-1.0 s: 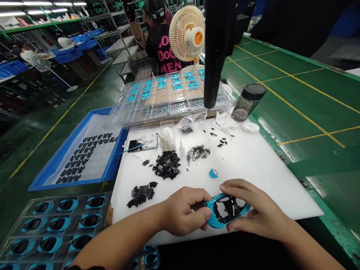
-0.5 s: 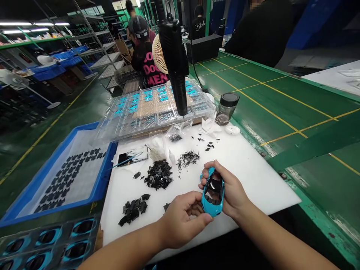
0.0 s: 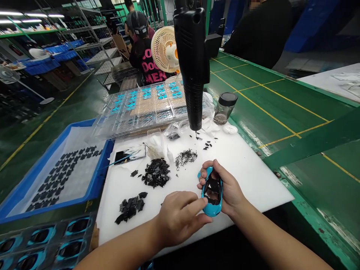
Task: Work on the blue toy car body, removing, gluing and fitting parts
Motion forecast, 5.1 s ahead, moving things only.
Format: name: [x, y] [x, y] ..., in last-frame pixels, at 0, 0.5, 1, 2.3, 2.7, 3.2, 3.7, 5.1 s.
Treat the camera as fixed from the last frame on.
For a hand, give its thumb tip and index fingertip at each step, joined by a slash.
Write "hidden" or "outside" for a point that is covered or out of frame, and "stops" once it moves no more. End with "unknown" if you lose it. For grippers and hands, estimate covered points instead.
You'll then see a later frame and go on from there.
blue toy car body: [212, 192] [212, 195] [214, 198] [211, 201] [213, 201] [214, 200] [213, 200] [214, 193]
left hand: [208, 221]/[206, 202] [207, 222]/[210, 212] [210, 225]/[209, 214] [210, 233]/[206, 208] [212, 233]/[202, 207] [212, 234]/[200, 209] [213, 236]/[200, 209] [210, 223]/[198, 203]
right hand: [213, 159]/[205, 165] [213, 162]/[204, 168] [216, 164]/[206, 171] [209, 165]/[202, 175] [214, 164]/[204, 174] [216, 163]/[206, 172] [216, 165]/[205, 174] [220, 163]/[209, 170]

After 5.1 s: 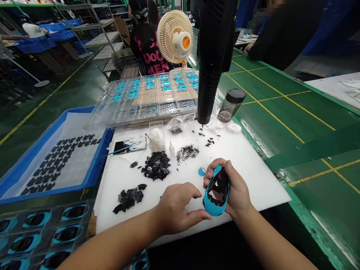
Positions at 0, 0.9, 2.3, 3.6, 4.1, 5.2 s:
blue toy car body: [217, 191] [211, 189] [218, 187] [196, 203] [198, 193] [202, 201]
left hand: [212, 219]/[200, 199] [212, 219]/[199, 201] [208, 208]/[203, 197] [197, 176]/[195, 182] [161, 205]/[159, 187] [175, 208]/[179, 194]
right hand: [226, 160]/[214, 167] [212, 157]/[204, 165] [230, 161]/[219, 165] [203, 186]/[185, 190] [204, 181]/[187, 181] [209, 188]/[189, 189]

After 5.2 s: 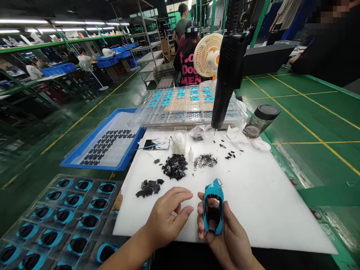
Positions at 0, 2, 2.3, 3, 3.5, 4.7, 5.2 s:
blue toy car body: [213, 209] hidden [206, 240] [213, 251] [222, 229] [226, 233] [226, 238]

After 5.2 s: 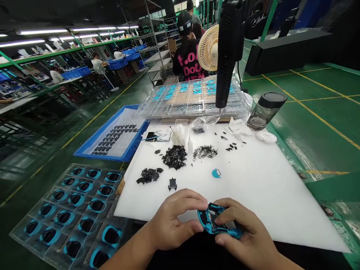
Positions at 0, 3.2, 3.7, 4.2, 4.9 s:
blue toy car body: [219, 221] [124, 199] [115, 210] stops
blue toy car body: hidden hidden [84, 195] [208, 200] [216, 192]
left hand: [202, 229]/[208, 206] [131, 192]/[128, 193] [90, 192]/[84, 197] [198, 194]/[197, 199] [208, 221]/[203, 188]

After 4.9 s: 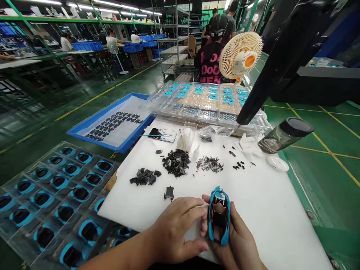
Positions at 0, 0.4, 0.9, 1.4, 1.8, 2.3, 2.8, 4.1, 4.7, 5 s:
blue toy car body: [219, 218] [222, 218] [222, 217] [222, 217] [223, 218] [223, 221] [224, 232] [215, 222] [220, 225] [223, 226]
black plastic insert: [169, 194] [169, 194] [169, 194] [169, 194] [169, 194] [169, 194] [169, 194] [178, 215] [179, 219] [175, 211]
left hand: [207, 254]/[208, 212] [207, 269]/[212, 214] [195, 266]/[202, 215] [195, 269]/[204, 217] [195, 268]/[203, 219] outside/[203, 222] [163, 208]/[165, 196] [173, 219]/[180, 216] [175, 220]/[179, 215] [173, 216]/[174, 212]
right hand: [229, 201]/[205, 197] [228, 200]/[206, 199] [230, 200]/[207, 196] [230, 200]/[207, 197] [232, 201]/[208, 198] [234, 205]/[211, 203] [225, 210]/[214, 205] [223, 202]/[208, 195] [222, 204]/[208, 197] [226, 203]/[211, 195]

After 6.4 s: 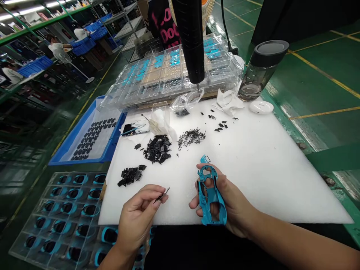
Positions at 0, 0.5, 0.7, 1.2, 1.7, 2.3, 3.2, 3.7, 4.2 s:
blue toy car body: [211, 197] [214, 193] [213, 190] [208, 188] [201, 185] [200, 185] [198, 193] [201, 196] [201, 196]
black plastic insert: [161, 196] [162, 197] [166, 200] [170, 203] hidden hidden [197, 193] [201, 194] [201, 194]
left hand: [159, 199]/[159, 196] [159, 200]/[159, 197] [160, 205]/[161, 201] [162, 211]/[169, 202] [195, 201]/[201, 199] [198, 202]/[202, 197] [199, 227]/[190, 172] [202, 231]/[194, 180] [201, 233]/[194, 183]
right hand: [217, 170]/[200, 168] [218, 162]/[198, 167] [214, 164]/[194, 167] [210, 167]/[194, 170] [208, 170]/[194, 167] [206, 171]/[194, 168] [196, 195]/[191, 172] [198, 193]/[190, 180] [196, 193]/[188, 183]

